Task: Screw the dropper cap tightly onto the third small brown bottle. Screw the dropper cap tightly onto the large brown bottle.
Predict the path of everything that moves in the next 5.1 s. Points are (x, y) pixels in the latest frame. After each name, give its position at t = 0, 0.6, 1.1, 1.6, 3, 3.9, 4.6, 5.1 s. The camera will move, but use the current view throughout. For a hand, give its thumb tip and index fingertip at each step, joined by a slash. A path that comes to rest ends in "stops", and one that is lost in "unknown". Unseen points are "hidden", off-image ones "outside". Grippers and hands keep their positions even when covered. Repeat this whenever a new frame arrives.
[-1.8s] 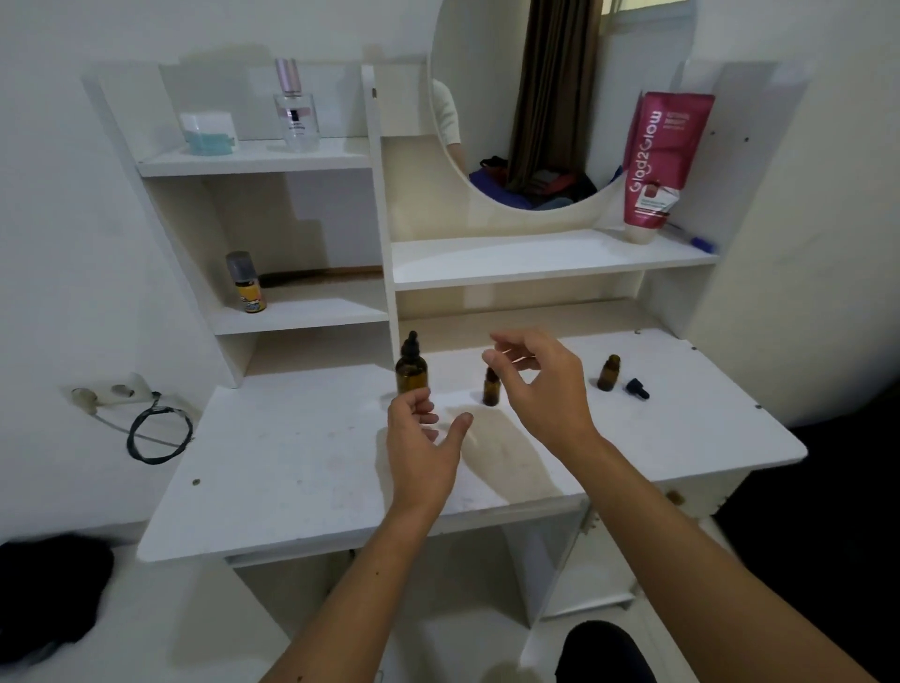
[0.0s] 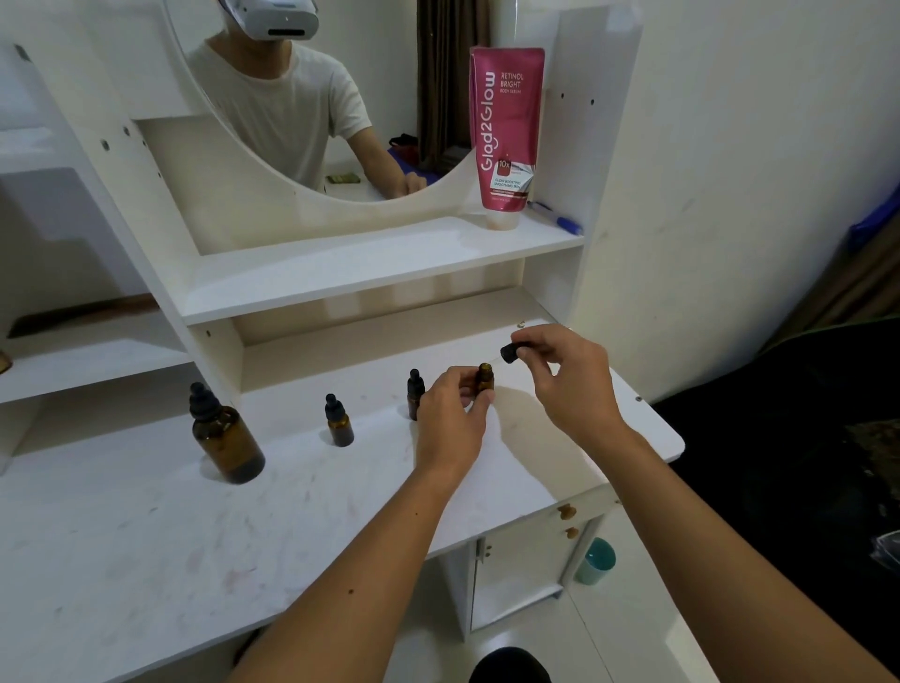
small black dropper cap: (513, 351) (483, 364) stops
left hand: (488, 390)/(481, 373) (486, 387)/(481, 373) (483, 387)/(479, 372) (483, 387)/(476, 369) (483, 387)/(476, 371) (482, 392)/(476, 369) (324, 476)/(305, 449) (233, 467)/(196, 437)
right hand: (529, 352)/(519, 339) (497, 361)/(481, 350) (496, 366)/(488, 349) (496, 359)/(489, 341) (490, 367)/(483, 357) (481, 366)/(489, 352) (331, 395)/(342, 368) (204, 413)/(206, 385)

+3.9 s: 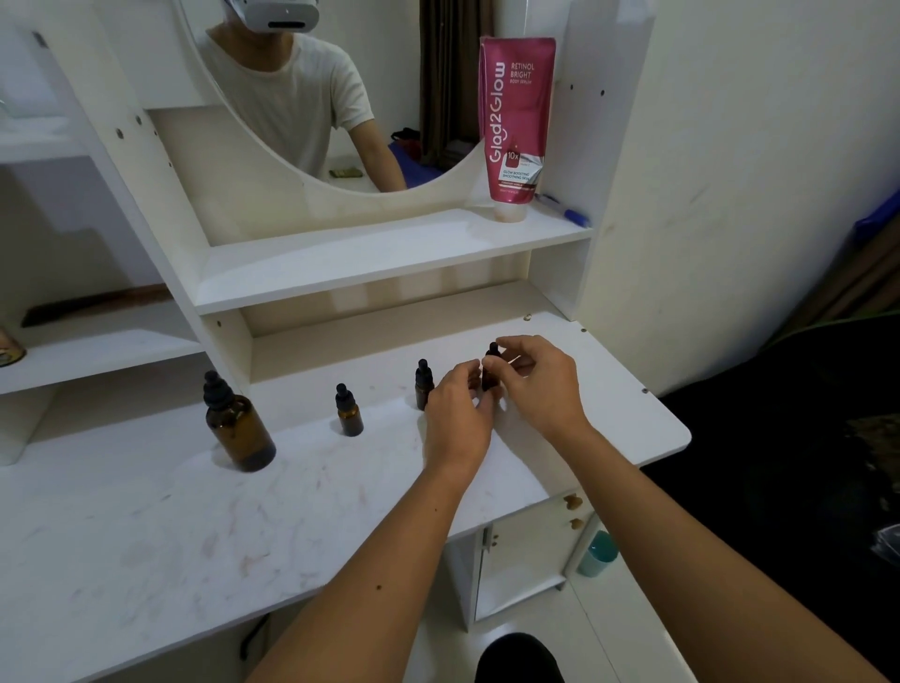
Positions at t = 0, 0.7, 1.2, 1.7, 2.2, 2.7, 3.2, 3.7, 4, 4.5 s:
left hand: (490, 383)/(484, 360) (336, 464)/(317, 438) (245, 455)/(208, 426) (253, 447)/(230, 422) stops
right hand: (490, 357)/(497, 344) (343, 384)/(354, 358) (217, 401)/(219, 374) (208, 391)/(223, 363) (211, 395)/(225, 371) (224, 398)/(224, 377) (226, 392)/(225, 367) (219, 387)/(212, 370) (210, 393)/(218, 381) (202, 398)/(225, 385)

